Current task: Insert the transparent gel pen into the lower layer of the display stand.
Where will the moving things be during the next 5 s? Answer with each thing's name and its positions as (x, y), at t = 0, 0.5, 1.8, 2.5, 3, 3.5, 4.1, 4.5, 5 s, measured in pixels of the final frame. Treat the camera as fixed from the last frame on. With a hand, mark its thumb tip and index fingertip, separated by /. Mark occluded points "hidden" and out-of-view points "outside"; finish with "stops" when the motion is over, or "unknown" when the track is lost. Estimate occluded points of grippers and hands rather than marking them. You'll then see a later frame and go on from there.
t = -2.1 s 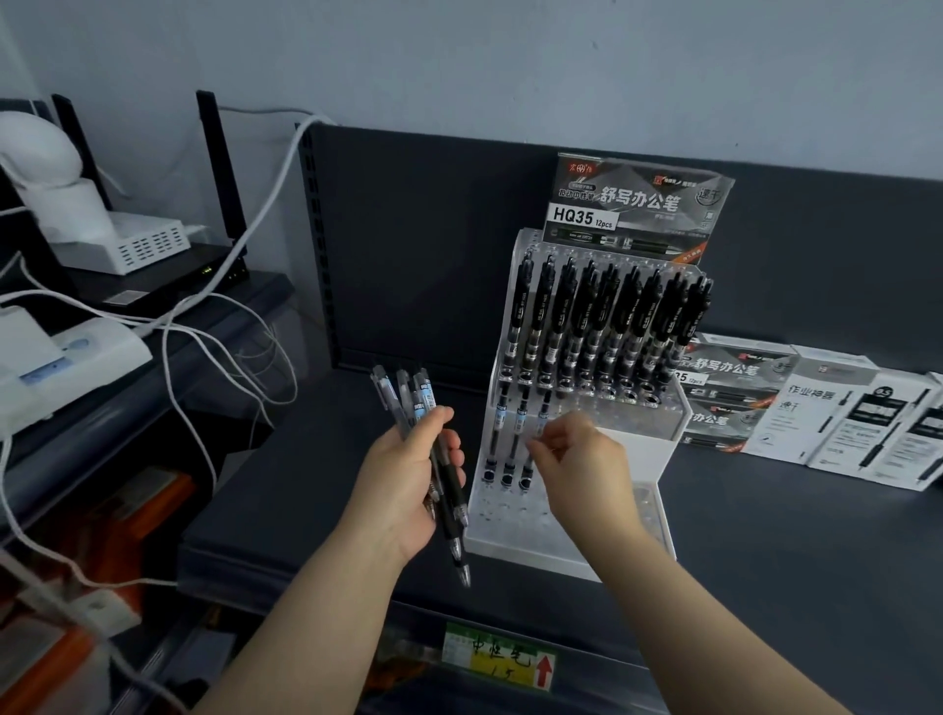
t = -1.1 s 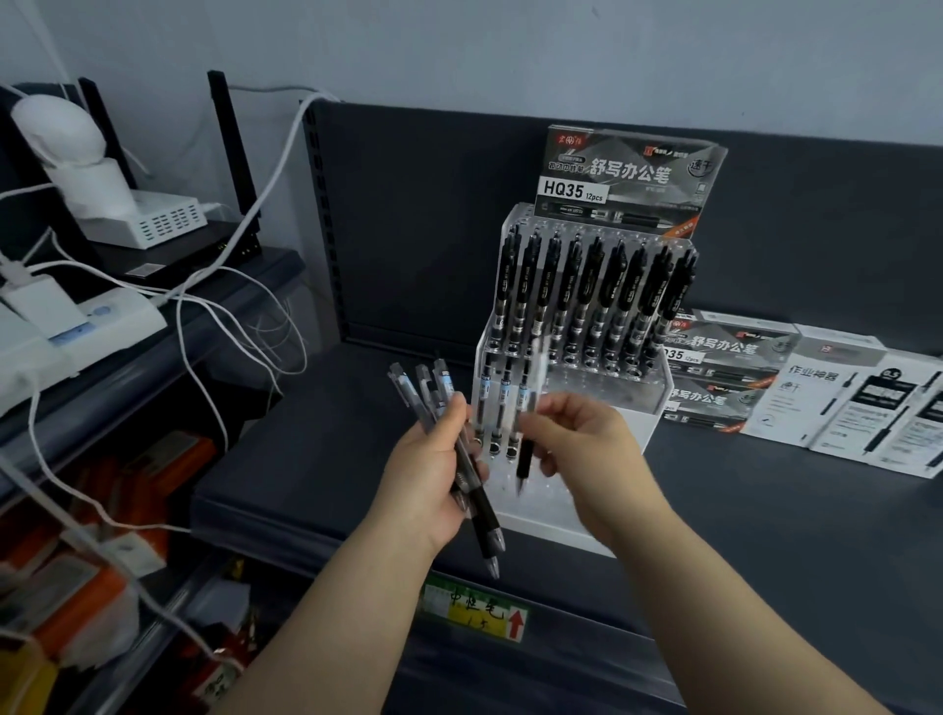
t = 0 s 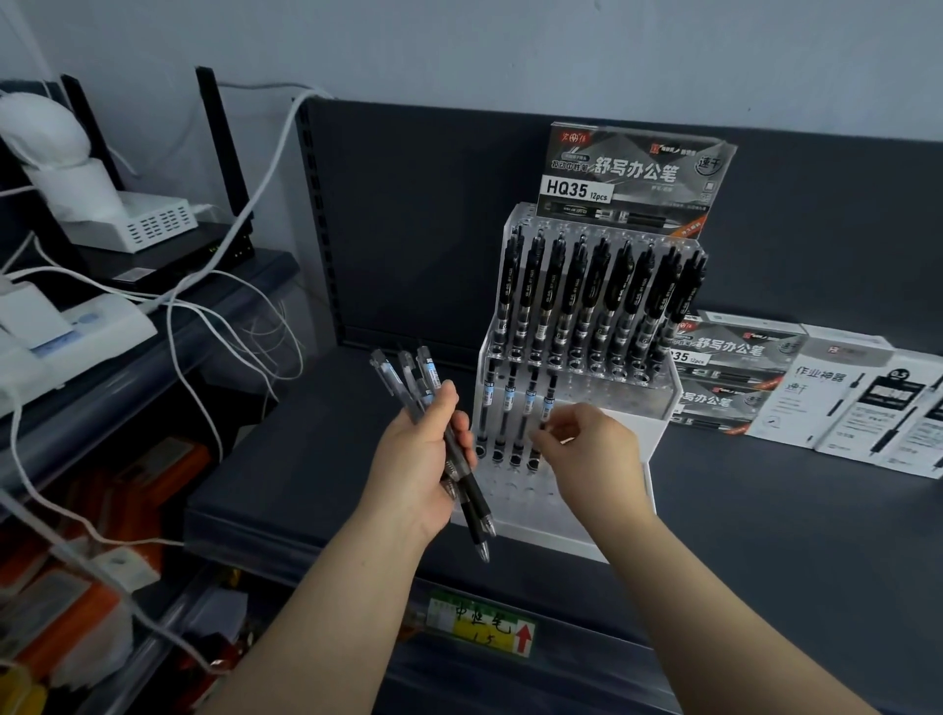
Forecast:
bunch of transparent gel pens: (442, 445) (484, 448) (458, 446) (463, 447) (470, 449) (494, 456) (492, 438) (479, 444) (494, 435)
transparent gel pen: hidden (508, 452) (564, 421) stops
transparent gel pen: hidden hidden hidden hidden hidden (511, 434) (612, 395) (586, 427) (590, 424)
left hand: (456, 380)/(461, 394) (474, 368)/(512, 394) (467, 394)/(489, 398) (474, 396)/(494, 399) (482, 401)/(503, 403) (518, 400)/(537, 407) (512, 386)/(539, 380) (493, 395)/(507, 379) (514, 406)/(537, 392)
right hand: (539, 421)/(545, 421) (499, 477)/(504, 461) (560, 428)/(559, 419) (559, 432)/(566, 446) (559, 424)/(561, 438) (555, 421)/(565, 435) (609, 393)/(603, 397) (590, 436)/(577, 448) (582, 433)/(583, 432)

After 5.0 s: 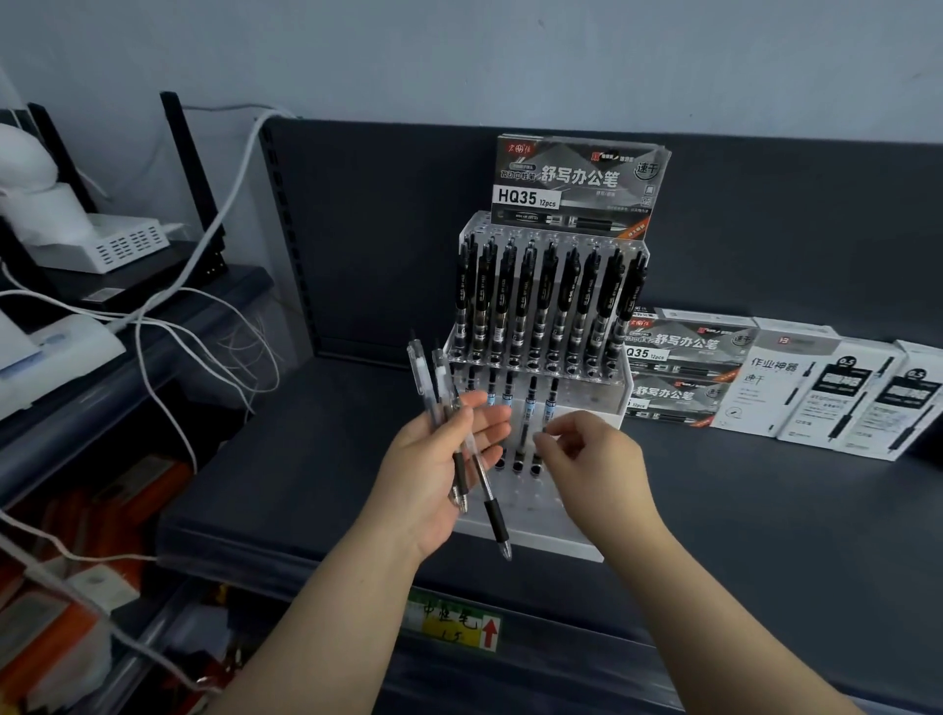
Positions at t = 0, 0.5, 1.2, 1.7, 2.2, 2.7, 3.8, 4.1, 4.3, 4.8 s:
bunch of transparent gel pens: (451, 435) (481, 411) (471, 423) (485, 443) (522, 454) hidden hidden hidden hidden hidden
transparent gel pen: (480, 472) (529, 461) (570, 415) (566, 427) stops
transparent gel pen: hidden hidden hidden hidden (536, 450) (606, 399) (588, 429) stops
transparent gel pen: hidden hidden hidden hidden hidden (489, 437) (567, 439) (637, 405) (625, 413) (604, 433)
left hand: (469, 407)/(492, 392) (512, 402)/(534, 389) (478, 386)/(504, 399) (491, 415)/(513, 425) (545, 427)/(563, 425) (502, 415)/(520, 419) (566, 444)/(573, 425) (563, 451)/(567, 424) (552, 488)/(552, 468) (554, 500)/(553, 482)
right hand: (539, 430)/(541, 429) (522, 464)/(513, 467) (567, 414)/(563, 410) (562, 437)/(563, 440) (529, 463)/(537, 459) (598, 410)/(592, 403) (577, 465)/(579, 451) (624, 423)/(628, 421) (617, 426)/(617, 425) (602, 454)/(592, 452)

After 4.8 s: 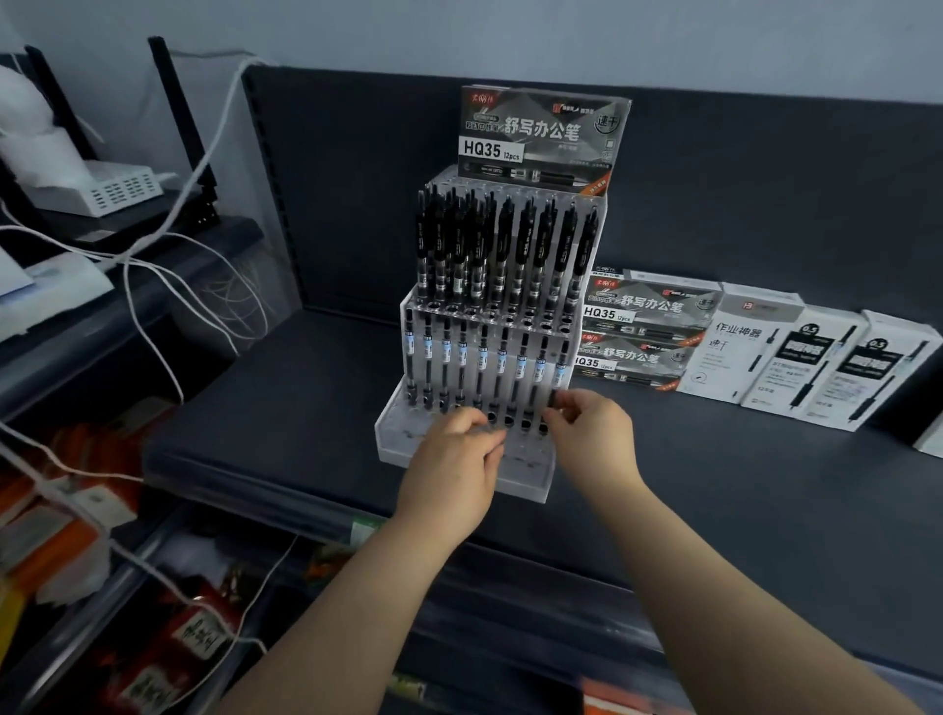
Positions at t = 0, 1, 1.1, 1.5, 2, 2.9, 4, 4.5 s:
left hand: (499, 442)/(502, 428) outside outside outside outside outside outside outside
right hand: (551, 404)/(543, 403) outside outside outside outside outside outside outside

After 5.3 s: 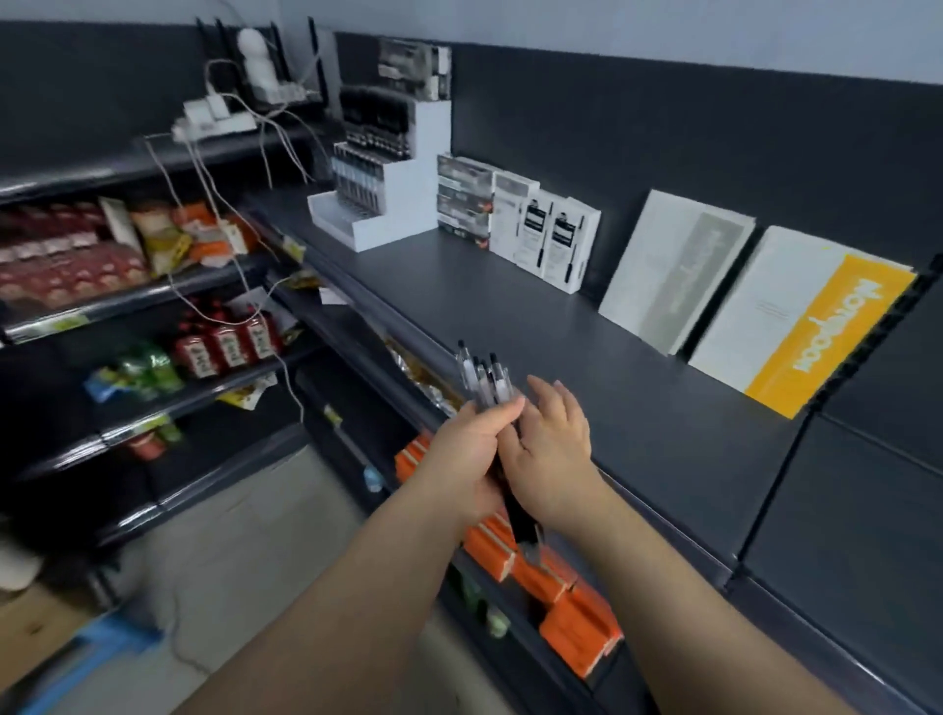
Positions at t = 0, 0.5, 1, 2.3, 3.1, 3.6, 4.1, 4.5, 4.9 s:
bundle of clear gel pens with black grips: (501, 442) (333, 319) (255, 267) (287, 191) (291, 188) (285, 183) stops
transparent gel pen: hidden hidden hidden hidden hidden (282, 164) (319, 149) (321, 166) (327, 174)
left hand: (517, 401)/(537, 391) (334, 292)/(360, 297) (259, 244)/(275, 242) (299, 173)/(303, 175) (305, 172)/(311, 173) (297, 167)/(306, 170) stops
right hand: (502, 408)/(500, 385) (342, 299)/(342, 290) (255, 242)/(260, 241) (326, 159)/(322, 152) (323, 172)/(330, 180) (289, 171)/(293, 172) (326, 157)/(334, 156) (329, 173)/(336, 177) (334, 185)/(338, 191)

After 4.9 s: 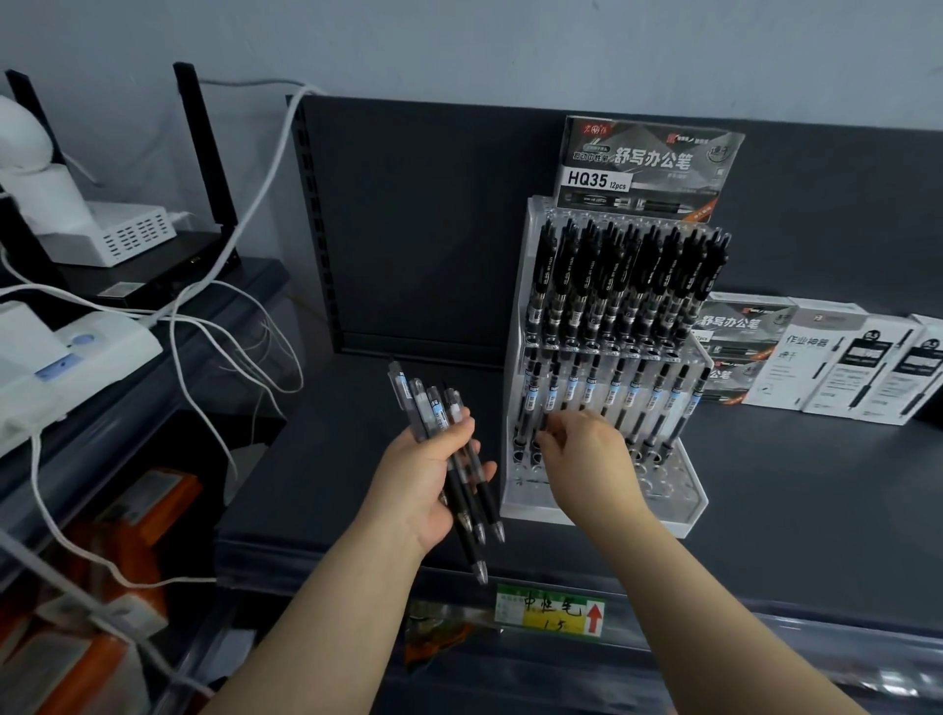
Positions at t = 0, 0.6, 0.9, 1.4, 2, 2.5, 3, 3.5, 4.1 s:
bundle of clear gel pens with black grips: (452, 464) (459, 454) (474, 452) (470, 452) (479, 455) (483, 450) (506, 452) (489, 439) (490, 429)
transparent gel pen: hidden (500, 455) (528, 434) (569, 410) stops
transparent gel pen: hidden hidden hidden hidden hidden (506, 447) (538, 439) (612, 392) (587, 418)
left hand: (483, 418)/(476, 411) (499, 411)/(493, 400) (514, 410)/(508, 401) (472, 389)/(492, 401) (494, 396)/(494, 401) (518, 403)/(525, 406) (535, 391)/(548, 403) (508, 381)/(515, 389) (511, 376)/(521, 382)
right hand: (549, 423)/(543, 429) (504, 438)/(512, 442) (524, 439)/(520, 445) (572, 421)/(561, 423) (568, 431)/(569, 426) (502, 448)/(495, 451) (539, 432)/(528, 439) (609, 396)/(604, 390) (583, 425)/(582, 427)

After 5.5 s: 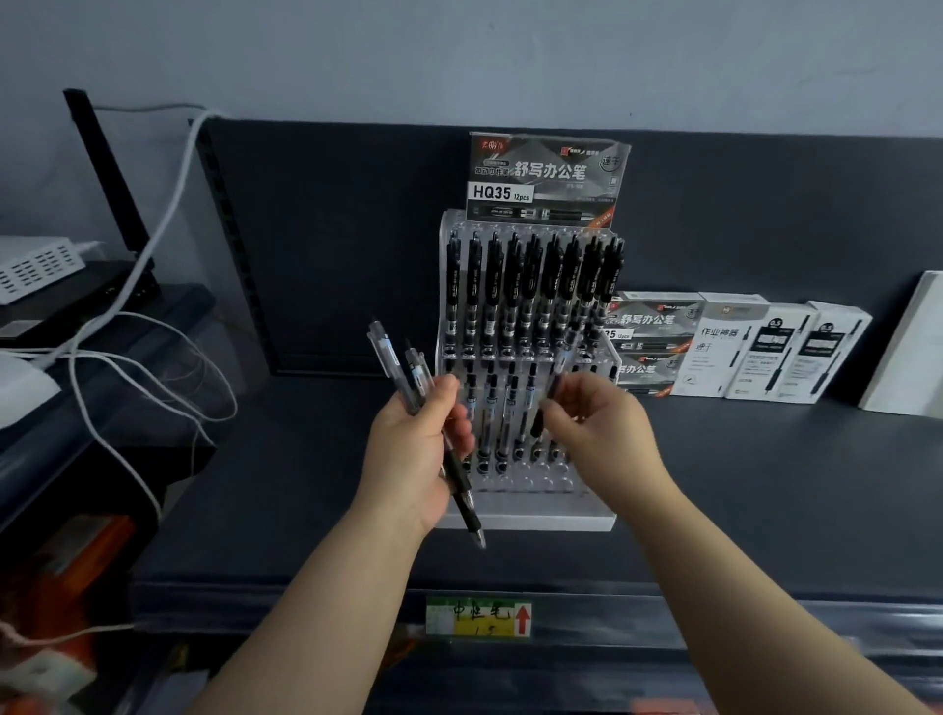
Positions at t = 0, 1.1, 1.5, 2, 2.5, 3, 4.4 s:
bundle of clear gel pens with black grips: (438, 435) (454, 470) (502, 473) (498, 467) (452, 468) (471, 466) (471, 448)
transparent gel pen: (553, 386) (526, 421) stops
transparent gel pen: hidden hidden (524, 463) (536, 447) (548, 418) stops
left hand: (454, 376)/(461, 383) (442, 404)/(467, 408) (504, 403)/(529, 401) (505, 407)/(526, 396) (451, 405)/(483, 407) (471, 408)/(496, 400) (471, 446)/(498, 457)
right hand: (544, 401)/(542, 402) (531, 428)/(533, 426) (506, 469)/(506, 465) (525, 452)/(519, 457) (543, 425)/(543, 427) (554, 428)/(563, 436) (562, 434)/(561, 443)

